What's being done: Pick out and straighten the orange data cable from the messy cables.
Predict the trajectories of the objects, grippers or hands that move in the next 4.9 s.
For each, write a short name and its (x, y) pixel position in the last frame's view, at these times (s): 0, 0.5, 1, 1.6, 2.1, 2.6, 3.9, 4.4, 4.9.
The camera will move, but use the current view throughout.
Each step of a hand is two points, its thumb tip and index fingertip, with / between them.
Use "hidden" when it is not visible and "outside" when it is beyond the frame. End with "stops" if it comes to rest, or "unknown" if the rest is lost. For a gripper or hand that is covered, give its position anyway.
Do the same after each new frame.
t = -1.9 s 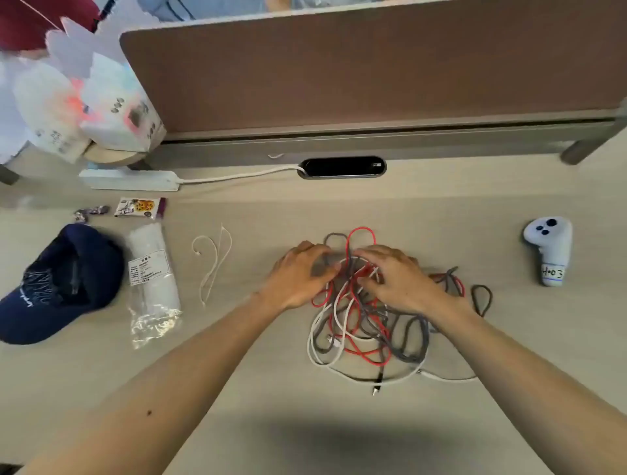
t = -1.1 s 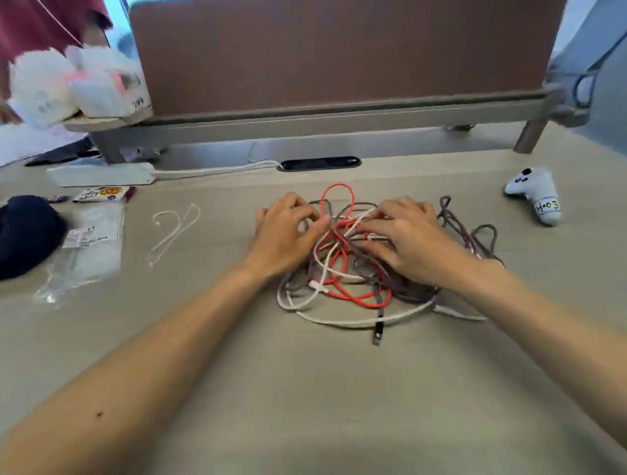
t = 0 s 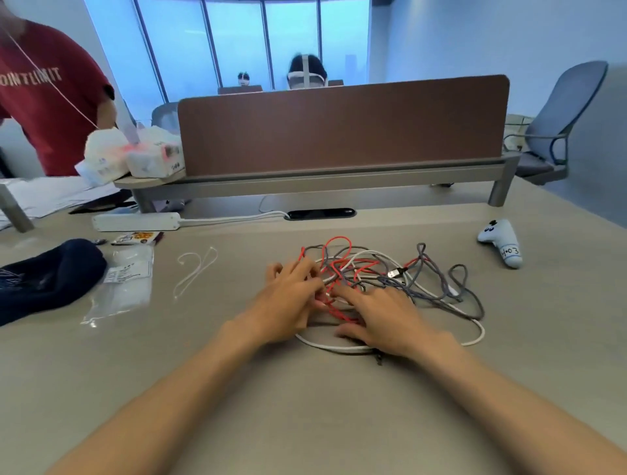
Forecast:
orange data cable: (336, 279) (318, 281) (315, 261) (329, 241) (328, 224) (305, 236) (317, 248) (310, 248) (324, 251)
thick white cable: (338, 348) (306, 321) (319, 324) (321, 317) (317, 274) (291, 287) (297, 294) (297, 286) (296, 283)
gray braided cable: (421, 279) (442, 282) (393, 308) (372, 288) (388, 267) (372, 281) (374, 284) (371, 276) (368, 275)
left hand: (316, 304)/(319, 298) (286, 262)/(275, 270) (301, 253)/(296, 248) (321, 234)/(311, 240) (287, 186)/(281, 196) (296, 196)/(297, 203) (309, 220)/(296, 238) (268, 235)/(282, 236) (315, 224)/(303, 244)
right hand: (331, 325)/(325, 288) (345, 296)/(342, 283) (337, 264)/(336, 260) (332, 251)/(327, 242) (386, 224)/(371, 223) (305, 247)/(299, 230) (339, 257)/(338, 253) (344, 240)/(342, 241) (347, 244)/(337, 237)

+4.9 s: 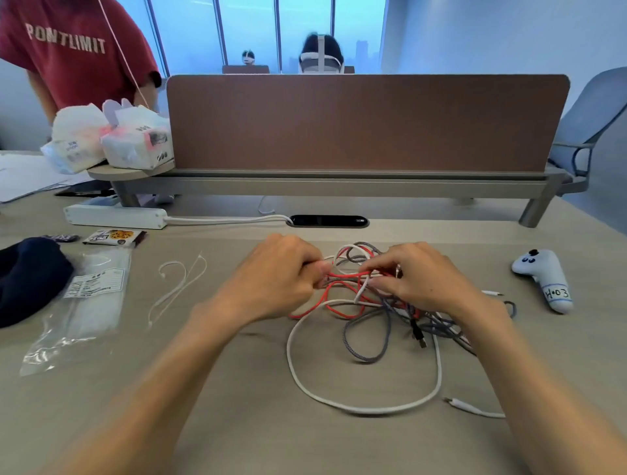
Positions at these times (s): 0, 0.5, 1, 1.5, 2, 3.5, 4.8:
orange data cable: (338, 289) (333, 289) (348, 286) (342, 288) (329, 278) (321, 259) (349, 284)
thick white cable: (299, 323) (300, 323) (295, 366) (293, 347) (297, 327) (291, 328) (296, 330)
gray braided cable: (390, 321) (393, 327) (392, 331) (396, 327) (404, 322) (393, 329) (398, 345)
left hand: (331, 259)/(313, 281) (301, 277)/(318, 265) (359, 288)/(354, 290) (342, 274)/(337, 291) (308, 255)/(308, 272) (295, 242)/(293, 263) (346, 268)/(322, 293)
right hand: (366, 278)/(353, 268) (355, 276)/(350, 272) (357, 279)/(343, 273) (370, 278)/(353, 258) (391, 249)/(389, 265) (357, 281)/(348, 275) (378, 250)/(373, 259)

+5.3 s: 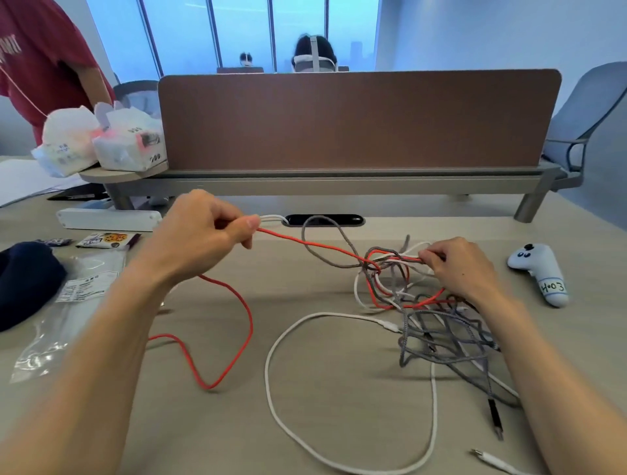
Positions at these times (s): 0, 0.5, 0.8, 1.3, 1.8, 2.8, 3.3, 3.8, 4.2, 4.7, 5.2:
orange data cable: (289, 239) (294, 274) (292, 282) (334, 287) (300, 231) (279, 217) (242, 264) (291, 226) (331, 281) (287, 276) (275, 290)
thick white cable: (328, 315) (329, 316) (327, 316) (354, 324) (344, 335) stops
gray braided cable: (436, 333) (422, 345) (420, 347) (418, 364) (433, 360) (427, 343) (416, 351) (422, 336) (419, 344) stops
left hand: (259, 211)/(248, 245) (266, 252)/(271, 259) (278, 259)/(276, 272) (354, 293)/(346, 276) (271, 206)/(281, 227) (220, 180)/(234, 200) (346, 281)/(347, 265) (280, 206)/(265, 234) (332, 278)/(348, 254) (304, 231)/(298, 257) (265, 262)/(294, 246)
right hand: (422, 250)/(421, 266) (397, 238)/(399, 242) (355, 260)/(346, 247) (342, 288)/(336, 287) (402, 265)/(394, 265) (350, 271)/(358, 287) (338, 285)/(343, 291) (362, 269)/(355, 263) (357, 273)/(340, 264) (362, 266)/(352, 239) (356, 274)/(353, 258)

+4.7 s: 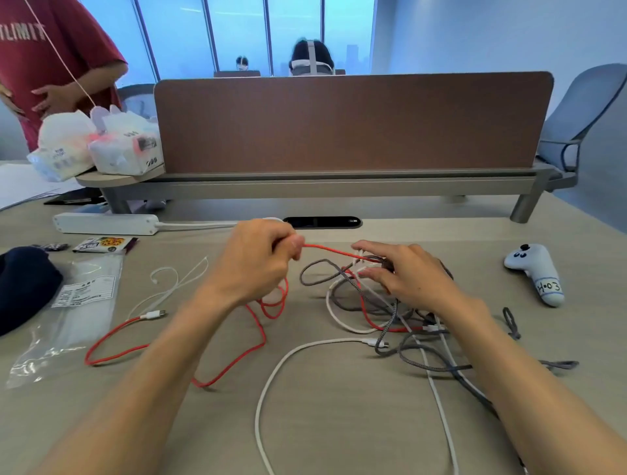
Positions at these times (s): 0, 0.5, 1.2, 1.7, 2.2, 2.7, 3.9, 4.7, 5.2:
orange data cable: (284, 279) (273, 293) (276, 318) (251, 300) (239, 293) (228, 283) (249, 295) (260, 289) (260, 291)
thick white cable: (343, 340) (341, 341) (340, 342) (343, 342) (338, 340) (346, 347) (349, 357) stops
gray braided cable: (416, 343) (415, 342) (414, 348) (425, 345) (419, 345) (423, 342) (427, 351) (431, 345) (429, 345)
left hand: (301, 234)/(295, 259) (262, 265)/(291, 249) (323, 260)/(322, 275) (249, 258)/(255, 245) (340, 268)/(329, 281) (331, 258)/(336, 245) (360, 299)/(346, 302) (263, 196)/(252, 227) (281, 200)/(275, 242)
right hand: (359, 268)/(349, 242) (353, 276)/(351, 261) (355, 270)/(345, 255) (377, 277)/(361, 269) (369, 278)/(355, 272) (362, 276)/(352, 268) (352, 289)/(344, 279) (373, 293)/(363, 276) (365, 274)/(367, 281)

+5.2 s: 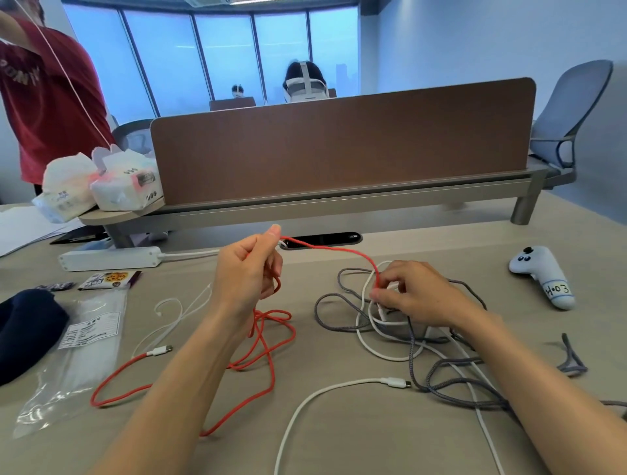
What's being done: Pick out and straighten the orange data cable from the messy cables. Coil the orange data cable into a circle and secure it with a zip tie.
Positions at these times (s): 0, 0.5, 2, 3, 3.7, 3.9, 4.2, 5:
orange data cable: (263, 318) (285, 291) (284, 280) (295, 284) (295, 292) (307, 274) (301, 257) (261, 299)
left hand: (276, 226)/(273, 268) (304, 267)/(285, 241) (284, 224)/(284, 252) (276, 230)/(284, 242) (281, 243)/(279, 232) (295, 233)/(322, 234) (313, 237)/(328, 255) (247, 222)/(245, 237)
right hand: (367, 291)/(370, 298) (359, 269)/(360, 278) (355, 260)/(351, 287) (302, 307)/(320, 338) (302, 315)/(324, 340) (311, 299)/(332, 325) (313, 296)/(333, 326) (361, 283)/(374, 309)

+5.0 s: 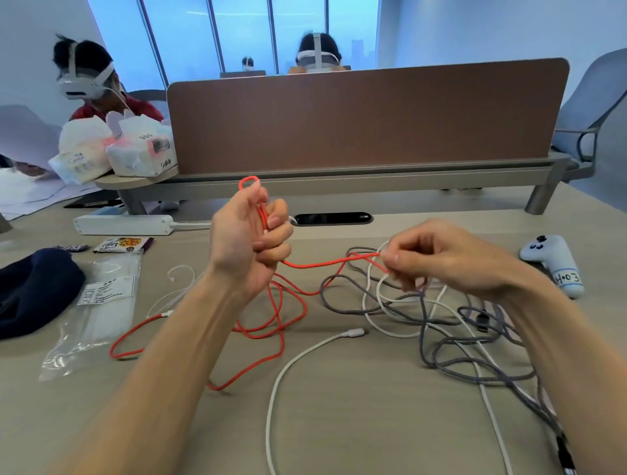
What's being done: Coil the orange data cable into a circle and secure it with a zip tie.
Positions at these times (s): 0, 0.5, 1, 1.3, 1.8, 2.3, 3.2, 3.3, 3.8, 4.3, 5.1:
orange data cable: (279, 264) (328, 283) (297, 279) (300, 289) (306, 298) (269, 284) (261, 283) (258, 285) (266, 322) (319, 313) (293, 291)
left hand: (267, 189)/(266, 203) (355, 283)/(337, 288) (309, 276)/(313, 290) (315, 285)/(319, 302) (333, 298)/(335, 310) (281, 266)/(290, 275) (255, 254)/(268, 256) (250, 253)/(262, 256) (245, 254)/(242, 265) (349, 319)/(332, 320) (302, 277)/(309, 293)
right hand: (379, 254)/(388, 280) (350, 255)/(365, 260) (358, 286)/(366, 310) (358, 276)/(359, 302) (333, 302)/(346, 334) (347, 307)/(353, 307) (359, 287)/(358, 292) (358, 293)/(361, 302) (395, 351)/(405, 373) (371, 288)/(373, 302) (376, 296)/(361, 320)

